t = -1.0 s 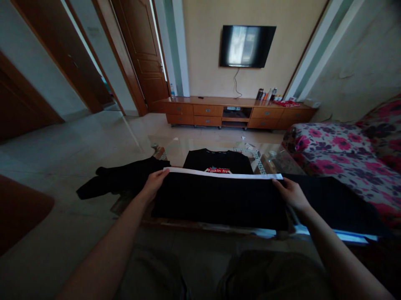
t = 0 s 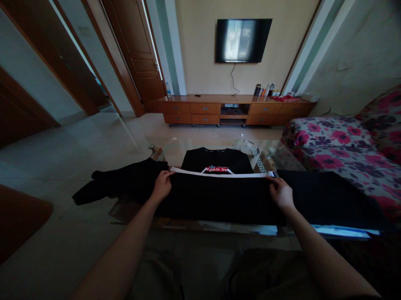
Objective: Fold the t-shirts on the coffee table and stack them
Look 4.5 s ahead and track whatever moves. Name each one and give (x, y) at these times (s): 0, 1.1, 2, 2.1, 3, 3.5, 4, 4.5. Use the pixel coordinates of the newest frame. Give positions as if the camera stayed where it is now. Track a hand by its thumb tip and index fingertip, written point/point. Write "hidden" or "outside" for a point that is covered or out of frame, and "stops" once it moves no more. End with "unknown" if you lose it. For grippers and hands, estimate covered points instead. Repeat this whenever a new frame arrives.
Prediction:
left hand: (168, 179)/(175, 174) (192, 191)/(193, 180) (214, 210)/(212, 190) (208, 209)/(205, 189) (199, 206)/(194, 191) (205, 196)/(202, 182) (189, 191)/(185, 178) (187, 189)/(178, 178)
right hand: (272, 185)/(267, 178) (248, 191)/(247, 181) (220, 203)/(222, 189) (229, 204)/(230, 189) (243, 203)/(247, 189) (229, 194)/(230, 182) (253, 190)/(256, 180) (255, 188)/(257, 181)

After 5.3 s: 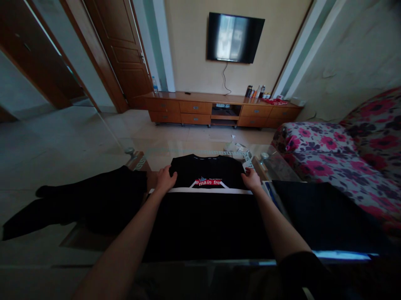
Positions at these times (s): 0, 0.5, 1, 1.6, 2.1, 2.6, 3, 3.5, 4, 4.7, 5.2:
black t-shirt with white hem and red print: (209, 210) (208, 209) (208, 207) (210, 225) (210, 232) (209, 232) (210, 233) (209, 228) (209, 229) (207, 226) (207, 225)
left hand: (176, 172)/(171, 166) (177, 163)/(174, 154) (176, 157)/(175, 148) (157, 190)/(160, 187) (145, 243)/(151, 238) (140, 247)/(145, 243) (163, 227)/(164, 231) (194, 228)/(191, 201) (206, 206)/(206, 189) (192, 203)/(183, 186) (172, 199)/(166, 186)

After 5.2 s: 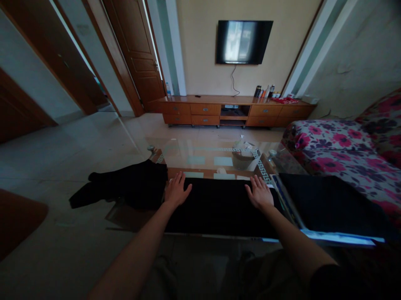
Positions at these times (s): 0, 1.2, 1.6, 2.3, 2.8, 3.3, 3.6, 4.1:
left hand: (190, 185)/(185, 174) (219, 219)/(227, 209) (220, 227)/(225, 207) (212, 209)/(215, 194) (196, 199)/(195, 185) (187, 191)/(179, 180) (181, 192)/(168, 190) (182, 194)/(182, 194)
right hand: (247, 186)/(252, 178) (231, 219)/(226, 198) (231, 223)/(226, 198) (229, 210)/(229, 196) (247, 201)/(245, 188) (254, 196)/(256, 184) (255, 194)/(256, 184) (250, 194)/(250, 184)

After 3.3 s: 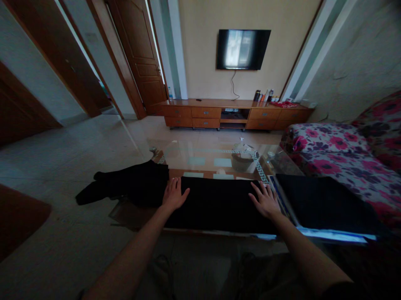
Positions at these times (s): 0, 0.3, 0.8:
left hand: (187, 189)/(179, 180) (181, 191)/(169, 189) (182, 192)/(182, 193)

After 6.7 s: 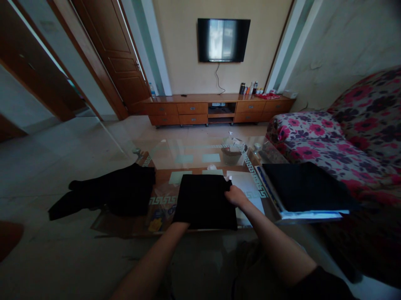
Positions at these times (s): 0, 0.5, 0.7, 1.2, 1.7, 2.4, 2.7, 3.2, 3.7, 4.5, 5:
black t-shirt with white hem and red print: (206, 201) (209, 202) (208, 202) (206, 203) (207, 197) (203, 202) (204, 205) (196, 229) (224, 227) (283, 153) (303, 188)
right hand: (226, 196)/(227, 195) (227, 189)/(235, 185) (223, 185)/(230, 184) (220, 186)/(221, 185) (224, 180)/(224, 176) (228, 182)/(227, 178) (228, 182)/(225, 179) (219, 225)/(210, 212) (235, 191)/(231, 188) (286, 139)/(288, 133) (316, 200)/(298, 185)

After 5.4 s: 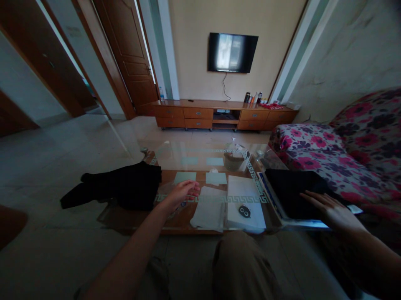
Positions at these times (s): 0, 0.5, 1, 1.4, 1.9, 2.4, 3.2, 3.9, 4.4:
plain black t-shirt: (120, 185) (120, 185) (120, 182) (141, 183) (195, 184) (204, 202) (201, 191) (196, 197) (191, 191)
left hand: (197, 184)/(198, 186) (175, 177)/(174, 176) (156, 193)/(149, 189) (185, 190)/(185, 193) (176, 168)/(183, 168) (188, 196)/(192, 185) (209, 223)/(212, 194) (179, 173)/(184, 171) (173, 179)/(176, 175)
right hand: (320, 210)/(303, 193) (308, 203)/(296, 193) (230, 197)/(224, 193) (223, 198)/(217, 193) (216, 198)/(218, 185) (228, 178)/(221, 183) (223, 183)/(224, 180) (234, 177)/(232, 179) (221, 191)/(223, 174)

